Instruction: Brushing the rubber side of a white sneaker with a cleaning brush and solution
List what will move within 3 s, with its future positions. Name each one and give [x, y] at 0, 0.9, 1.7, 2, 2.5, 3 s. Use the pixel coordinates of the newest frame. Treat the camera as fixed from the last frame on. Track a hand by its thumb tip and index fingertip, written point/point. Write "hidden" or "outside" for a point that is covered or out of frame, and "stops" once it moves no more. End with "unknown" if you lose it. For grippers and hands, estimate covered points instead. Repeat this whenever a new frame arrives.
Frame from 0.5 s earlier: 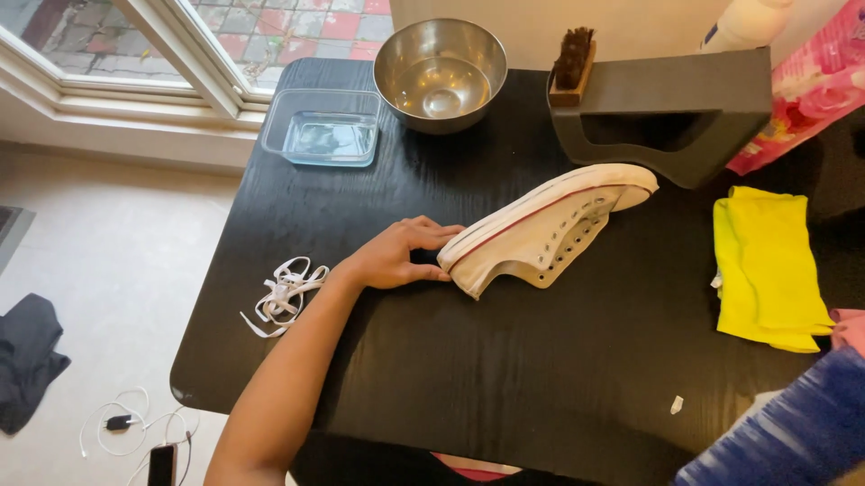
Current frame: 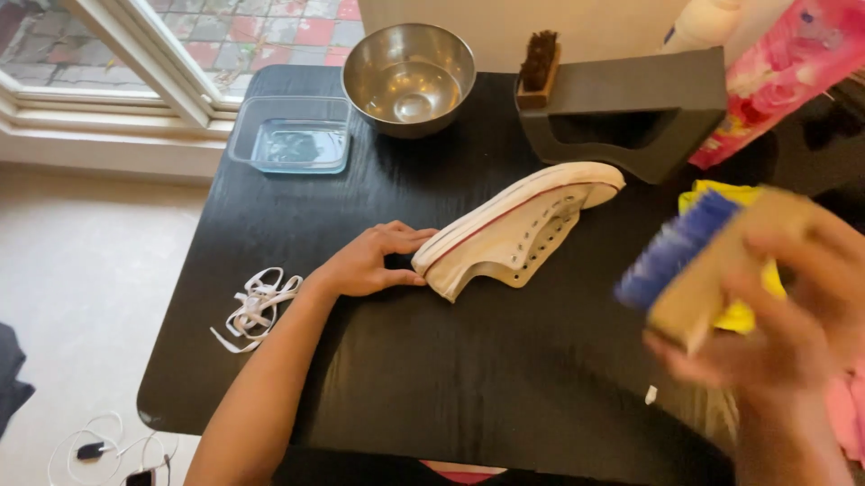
wooden scrub brush with blue bristles: [714, 267] [648, 177] [578, 160] [557, 165] [559, 177] [607, 163]
right hand: [640, 295]/[728, 220] [637, 182]/[666, 156] [543, 194]/[571, 142] [520, 212]/[537, 154] [526, 215]/[550, 162] [571, 189]/[604, 143]

